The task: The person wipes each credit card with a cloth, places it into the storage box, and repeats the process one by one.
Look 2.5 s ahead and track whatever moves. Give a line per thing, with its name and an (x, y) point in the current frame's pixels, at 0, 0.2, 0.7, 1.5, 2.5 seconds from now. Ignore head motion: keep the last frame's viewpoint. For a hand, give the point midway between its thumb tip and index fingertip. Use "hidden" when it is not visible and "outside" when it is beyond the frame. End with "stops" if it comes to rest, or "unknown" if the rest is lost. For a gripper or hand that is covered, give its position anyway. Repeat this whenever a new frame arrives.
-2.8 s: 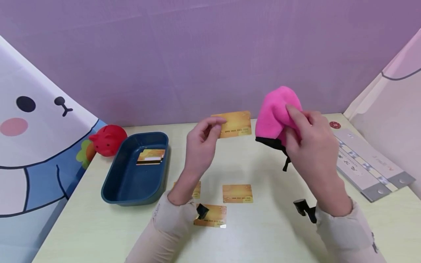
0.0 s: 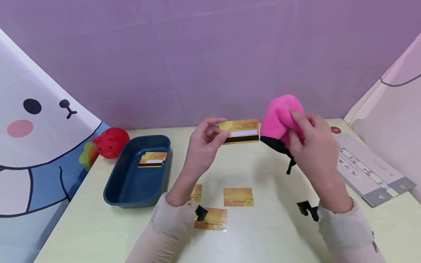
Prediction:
pink cloth with black trim: (281, 123) (279, 123) (240, 139) (262, 133) (272, 128)
gold credit card: (239, 131) (236, 131) (237, 135) (239, 140) (144, 141)
left hand: (226, 127) (225, 127) (234, 138) (235, 136) (137, 130)
right hand: (290, 120) (290, 120) (249, 140) (270, 129) (282, 123)

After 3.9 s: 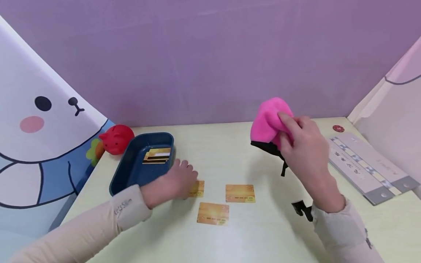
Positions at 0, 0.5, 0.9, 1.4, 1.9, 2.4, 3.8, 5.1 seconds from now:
pink cloth with black trim: hidden (269, 124) (269, 125) (272, 124) (278, 120) (264, 119) (256, 123) (275, 121)
gold credit card: (197, 189) (196, 189) (193, 189) (204, 163) (225, 133) (235, 126) (232, 133) (234, 129)

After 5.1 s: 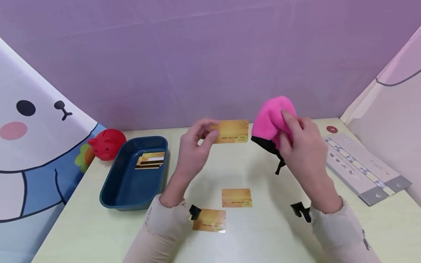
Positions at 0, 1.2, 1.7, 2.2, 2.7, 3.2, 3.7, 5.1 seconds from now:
pink cloth with black trim: (272, 124) (281, 119) (242, 135) (254, 131) (271, 122) (238, 142) (247, 136) (275, 125)
gold credit card: (230, 131) (229, 131) (230, 135) (231, 138) (232, 132) hidden hidden (164, 132)
left hand: (219, 128) (220, 127) (232, 138) (233, 137) (221, 128) (231, 142) (233, 142) (156, 123)
right hand: (282, 120) (295, 115) (251, 136) (261, 131) (279, 121) (245, 143) (253, 136) (285, 122)

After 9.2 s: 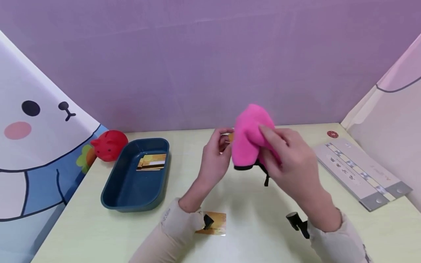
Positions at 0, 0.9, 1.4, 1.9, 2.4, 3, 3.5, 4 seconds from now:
pink cloth with black trim: (251, 136) (276, 129) (242, 140) (242, 145) (264, 137) (279, 127) (284, 126) (277, 125)
gold credit card: (231, 137) (234, 133) (236, 137) (239, 141) (241, 145) (235, 130) (228, 136) (236, 138)
left hand: (234, 138) (223, 129) (231, 140) (237, 148) (235, 140) (227, 136) (217, 141) (226, 132)
right hand: (261, 136) (285, 126) (253, 142) (251, 145) (272, 133) (291, 124) (296, 120) (289, 124)

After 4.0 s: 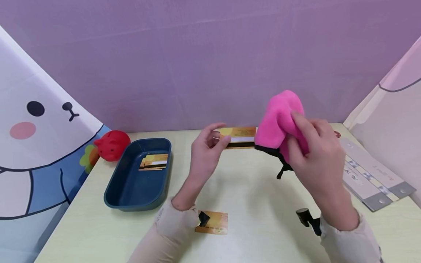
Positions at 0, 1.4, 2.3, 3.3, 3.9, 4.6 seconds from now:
pink cloth with black trim: (279, 125) (279, 128) (244, 145) (267, 134) stops
gold credit card: (238, 138) (240, 137) hidden (239, 139) (190, 127) (151, 156)
left hand: (228, 132) (227, 132) (238, 146) (228, 133) (176, 119) (143, 147)
right hand: (291, 124) (290, 124) (251, 146) (276, 132) (281, 131) (279, 131)

